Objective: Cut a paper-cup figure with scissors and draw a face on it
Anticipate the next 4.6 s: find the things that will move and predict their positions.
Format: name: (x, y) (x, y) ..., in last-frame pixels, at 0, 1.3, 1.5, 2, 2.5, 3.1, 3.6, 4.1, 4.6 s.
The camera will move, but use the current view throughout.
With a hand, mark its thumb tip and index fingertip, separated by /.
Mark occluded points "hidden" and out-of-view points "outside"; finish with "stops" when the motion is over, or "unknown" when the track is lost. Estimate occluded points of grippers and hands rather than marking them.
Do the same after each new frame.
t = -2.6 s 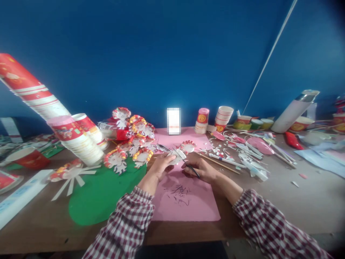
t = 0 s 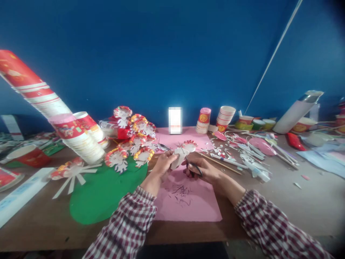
right hand: (189, 165)/(183, 168) (187, 166)/(188, 172) (187, 164)/(188, 170) (189, 164)/(188, 173) stops

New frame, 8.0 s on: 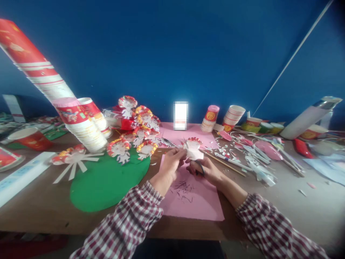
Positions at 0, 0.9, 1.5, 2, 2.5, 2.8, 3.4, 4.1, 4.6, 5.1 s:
black-handled scissors: (195, 164) (195, 163) (195, 163) (195, 163) (196, 155) (199, 154) (196, 156) (193, 158) (193, 161) (194, 162)
white paper-cup cutout figure: (193, 153) (193, 151) (194, 151) (194, 152) (187, 148) (181, 151) (181, 153) (185, 157) stops
left hand: (189, 150)/(184, 153) (189, 150)/(185, 153) (190, 149)/(186, 153) (189, 149)/(185, 153) (182, 147)/(177, 147) (180, 146)/(176, 146) (183, 146)/(181, 146) (186, 149)/(184, 149) (189, 150)/(184, 152) (188, 149)/(184, 152)
right hand: (190, 162)/(196, 173) (190, 161)/(195, 173) (190, 161)/(195, 172) (190, 161)/(194, 171) (192, 157)/(194, 164) (194, 154)/(192, 156) (191, 161)/(189, 156) (188, 165)/(187, 161) (188, 167)/(187, 163) (188, 169)/(188, 164)

